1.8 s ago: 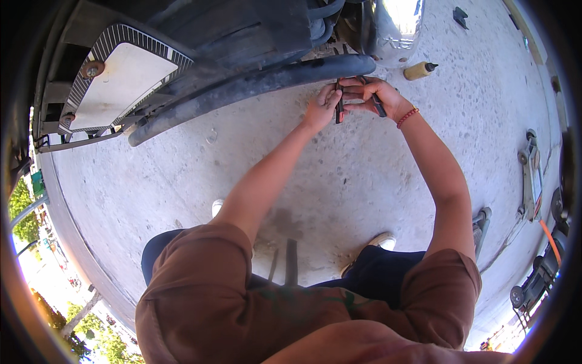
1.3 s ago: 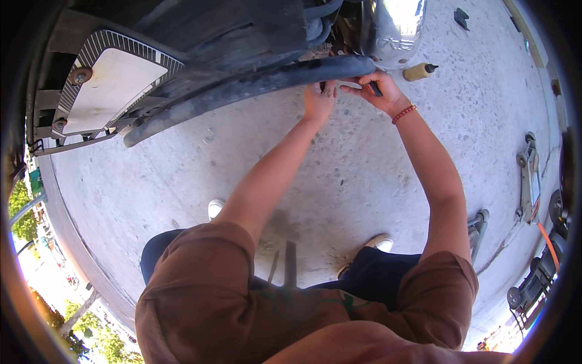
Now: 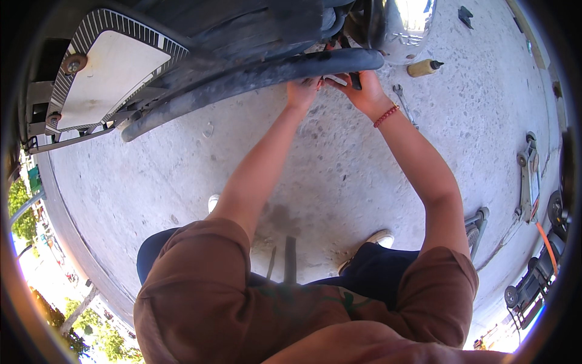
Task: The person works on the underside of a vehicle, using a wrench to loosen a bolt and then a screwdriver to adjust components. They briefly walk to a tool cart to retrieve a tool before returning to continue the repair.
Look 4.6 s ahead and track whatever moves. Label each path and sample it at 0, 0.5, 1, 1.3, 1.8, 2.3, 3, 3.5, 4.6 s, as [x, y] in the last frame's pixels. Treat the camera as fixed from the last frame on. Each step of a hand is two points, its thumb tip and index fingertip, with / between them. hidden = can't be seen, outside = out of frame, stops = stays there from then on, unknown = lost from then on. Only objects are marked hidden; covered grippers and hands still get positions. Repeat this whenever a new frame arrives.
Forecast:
pliers with red and black handles: [338, 73] [342, 69] [341, 73] [338, 79] [333, 81] [342, 77] [350, 75] [353, 77] [345, 80]
left hand: [321, 68]/[322, 72] [321, 67]/[321, 73] [323, 68]/[324, 73] [324, 69]/[323, 74] [301, 76]/[304, 80] [326, 83]/[326, 88] [334, 85]/[340, 90] [339, 86]/[342, 89] [341, 93]/[340, 93]
right hand: [351, 55]/[335, 52] [355, 50]/[335, 49] [350, 51]/[335, 51] [338, 52]/[330, 51] [329, 55]/[325, 53] [332, 63]/[345, 55] [360, 74]/[344, 61] [356, 75]/[340, 59] [351, 83]/[337, 75]

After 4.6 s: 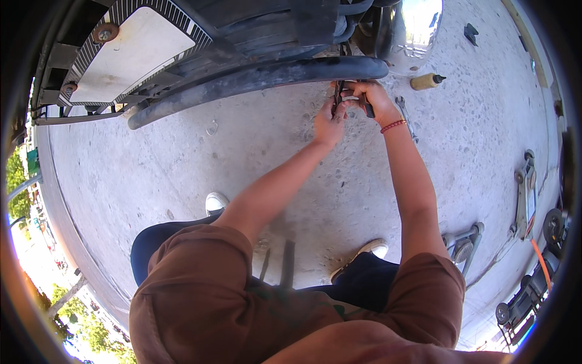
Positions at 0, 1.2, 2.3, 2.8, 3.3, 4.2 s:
pliers with red and black handles: [349, 89] [357, 82] [348, 81] [353, 83] [349, 83] [341, 74]
left hand: [344, 102]/[343, 101] [343, 86]/[342, 87] [326, 81]/[332, 83] [337, 89]/[337, 88] [331, 87]/[330, 84] [323, 81]/[321, 80]
right hand: [355, 92]/[342, 84] [372, 70]/[353, 59] [361, 80]/[342, 61] [362, 92]/[344, 74] [356, 88]/[341, 66] [349, 65]/[348, 61]

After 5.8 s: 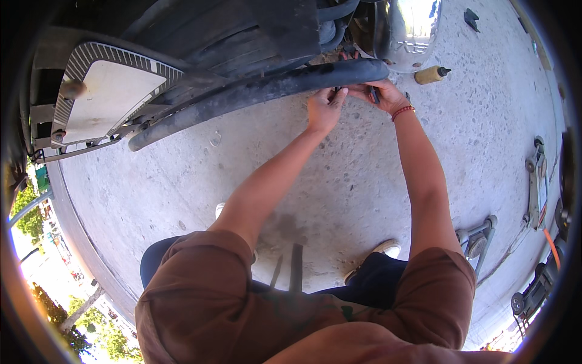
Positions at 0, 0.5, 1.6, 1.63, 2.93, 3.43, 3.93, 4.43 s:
pliers with red and black handles: [353, 80] [357, 80] [365, 86] [367, 86] [354, 91] [350, 91] [360, 79] [350, 85]
left hand: [345, 91]/[341, 84] [348, 90]/[347, 87] [345, 65]/[342, 69] [347, 62]/[342, 67] [340, 40]/[348, 50] [340, 45]/[347, 57] [345, 76]/[347, 86] [329, 82]/[328, 90]
right hand: [362, 79]/[351, 65] [361, 75]/[349, 60] [366, 62]/[351, 64] [366, 63]/[352, 65] [342, 70]/[346, 58] [337, 77]/[344, 63] [368, 78]/[365, 72] [350, 86]/[347, 85]

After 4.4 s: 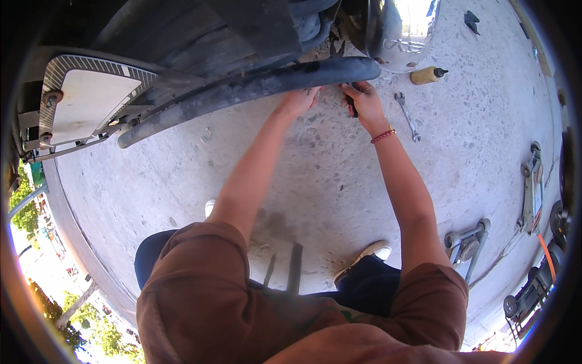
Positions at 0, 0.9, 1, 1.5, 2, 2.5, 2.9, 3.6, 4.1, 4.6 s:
pliers with red and black handles: [343, 84] [342, 81] [347, 81] [353, 84] [349, 81] [355, 85] [363, 85] [350, 87] [344, 80] [345, 82]
left hand: [322, 80]/[321, 88] [329, 77]/[326, 87] [339, 78]/[336, 87] [345, 79]/[346, 87] [336, 78]/[338, 78] [327, 65]/[327, 80] [341, 57]/[347, 73] [340, 83]/[341, 89] [325, 79]/[325, 82] [329, 78]/[332, 83]
right hand: [343, 85]/[340, 83] [348, 76]/[342, 73] [355, 76]/[349, 72] [359, 75]/[348, 67] [354, 74]/[337, 61] [352, 78]/[345, 61] [343, 72]/[339, 66] [358, 90]/[348, 80] [353, 81]/[342, 67] [350, 70]/[339, 58]

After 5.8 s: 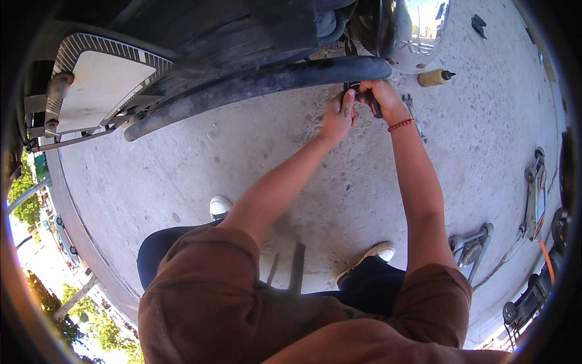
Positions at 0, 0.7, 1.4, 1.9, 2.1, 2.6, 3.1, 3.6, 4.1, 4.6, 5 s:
left hand: [352, 91]/[360, 102] [344, 82]/[341, 87] [346, 84]/[358, 99] [345, 89]/[357, 105] [341, 90]/[345, 101] [344, 86]/[340, 84] [353, 90]/[346, 83] [354, 91]/[356, 100] [354, 92]/[365, 105] [345, 90]/[340, 101] [343, 86]/[342, 86]
right hand: [363, 87]/[358, 85] [365, 68]/[355, 56] [360, 71]/[355, 66] [353, 80]/[352, 75] [365, 88]/[357, 78] [365, 80]/[353, 55] [369, 77]/[358, 54] [367, 64]/[356, 55] [349, 69]/[352, 66] [363, 74]/[354, 68] [365, 75]/[354, 69]

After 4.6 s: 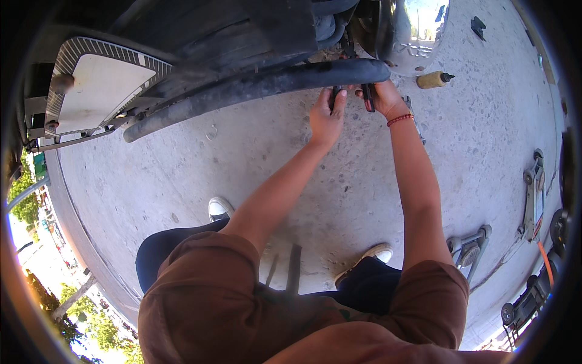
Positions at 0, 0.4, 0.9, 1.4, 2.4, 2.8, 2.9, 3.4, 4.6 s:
left hand: [343, 92]/[337, 102] [341, 87]/[339, 88] [343, 87]/[343, 90] [351, 88]/[355, 100] [340, 85]/[343, 94] [336, 82]/[340, 85] [336, 82]/[339, 84] [333, 83]/[333, 84] [339, 84]/[343, 87]
right hand: [361, 75]/[352, 69] [363, 76]/[352, 70] [361, 85]/[346, 69] [365, 84]/[356, 70] [369, 90]/[355, 60] [372, 85]/[354, 60] [371, 84]/[353, 59] [362, 86]/[344, 65] [361, 91]/[352, 77]

